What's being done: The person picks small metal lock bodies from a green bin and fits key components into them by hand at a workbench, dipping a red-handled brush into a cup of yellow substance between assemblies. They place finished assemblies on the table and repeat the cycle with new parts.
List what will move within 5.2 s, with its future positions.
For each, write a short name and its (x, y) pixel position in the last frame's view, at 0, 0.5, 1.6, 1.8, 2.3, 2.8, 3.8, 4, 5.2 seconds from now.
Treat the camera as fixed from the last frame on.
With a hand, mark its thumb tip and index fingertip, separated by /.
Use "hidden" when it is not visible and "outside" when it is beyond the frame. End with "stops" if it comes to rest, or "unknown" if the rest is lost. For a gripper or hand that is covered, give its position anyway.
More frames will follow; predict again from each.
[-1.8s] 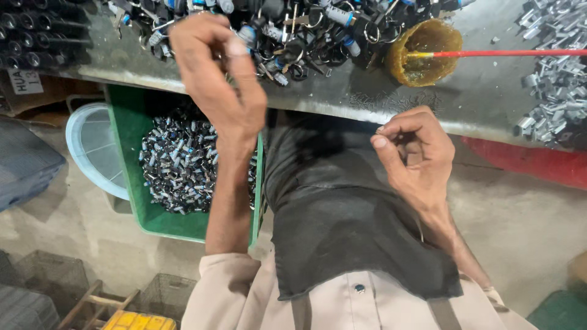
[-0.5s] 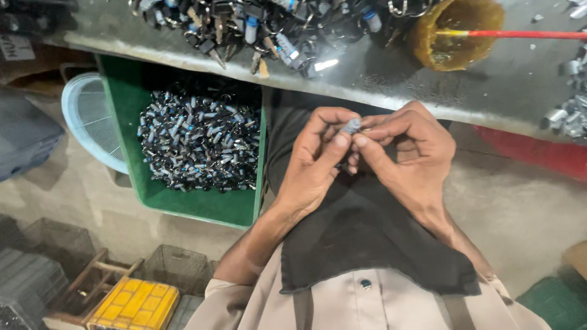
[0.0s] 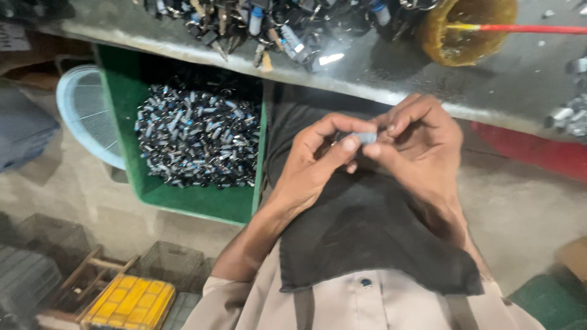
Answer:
grey lock cylinder with key: (364, 138) (401, 143) (373, 134) (358, 139) hidden hidden hidden hidden hidden
grey lock cylinder with key: (256, 19) (256, 19) (256, 19) (256, 19) (256, 19) (256, 19) (254, 18) (256, 24) (358, 121)
left hand: (355, 141)/(367, 129) (383, 157)/(385, 138) (356, 142)/(366, 133) (341, 144)/(353, 135) (234, 132)/(229, 130) (255, 132)/(252, 124) (265, 42)/(248, 23) (258, 36)/(241, 15) (351, 129)/(364, 113)
right hand: (376, 141)/(396, 135) (439, 148)/(431, 151) (402, 130)/(396, 121) (450, 124)/(448, 109) (491, 110)/(485, 89) (496, 110)/(479, 84) (476, 123)/(486, 101) (481, 137)/(487, 137) (368, 131)/(380, 124)

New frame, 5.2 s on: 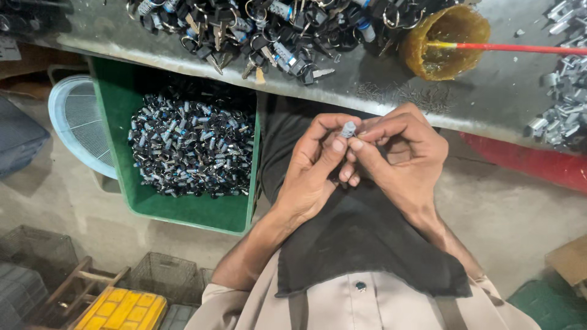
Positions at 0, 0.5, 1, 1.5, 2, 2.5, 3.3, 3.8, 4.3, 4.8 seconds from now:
grey lock cylinder with key: (348, 131) (360, 149) (395, 73) (398, 89) hidden hidden hidden hidden hidden hidden
grey lock cylinder with key: hidden hidden hidden hidden hidden hidden hidden outside (297, 60) (285, 119)
red-handled brush: hidden hidden (555, 75) (560, 62) (543, 62) stops
left hand: (341, 138)/(354, 123) (350, 148)/(367, 136) (373, 85)/(386, 78) (364, 102)/(382, 94) (199, 155)/(194, 153) (387, 157)/(394, 153) (350, 90)/(344, 89) outside (309, 63)/(302, 52) (284, 131)/(294, 111)
right hand: (358, 141)/(369, 134) (372, 153)/(396, 134) (546, 76)/(547, 74) (537, 75)/(534, 63) (457, 129)/(460, 106) (425, 157)/(434, 150) (368, 114)/(371, 107) (391, 117)/(395, 121) (384, 114)/(392, 106) (386, 100)/(391, 96)

